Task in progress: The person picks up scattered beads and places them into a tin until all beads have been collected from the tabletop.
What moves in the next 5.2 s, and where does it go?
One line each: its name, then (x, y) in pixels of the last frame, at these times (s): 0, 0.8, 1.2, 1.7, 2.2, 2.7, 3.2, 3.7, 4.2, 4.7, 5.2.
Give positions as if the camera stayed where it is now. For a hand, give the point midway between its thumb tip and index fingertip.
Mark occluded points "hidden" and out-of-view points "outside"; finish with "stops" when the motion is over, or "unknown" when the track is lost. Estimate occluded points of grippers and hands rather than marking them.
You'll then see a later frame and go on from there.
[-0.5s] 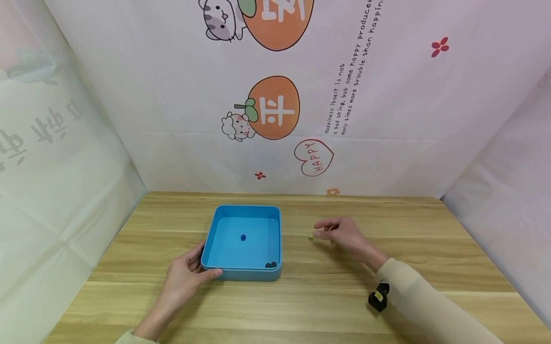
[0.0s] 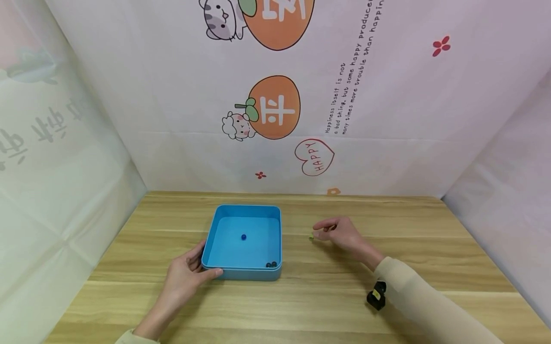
small yellow bead: (311, 238) (311, 238) (311, 238) (311, 238) (311, 237) (312, 235) (313, 234) (315, 232) (311, 227) (306, 220) (295, 214)
right hand: (319, 232) (318, 235) (318, 236) (317, 238) (317, 238) (319, 236) (319, 235) (321, 232) (319, 228) (313, 222) (302, 216)

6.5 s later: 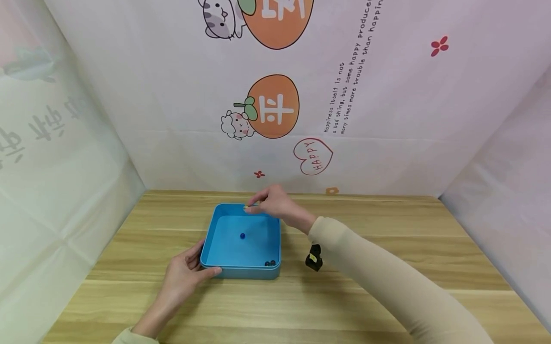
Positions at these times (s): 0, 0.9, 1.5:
small yellow bead: (245, 207) (232, 220) (230, 225)
right hand: (252, 209) (239, 220) (237, 225)

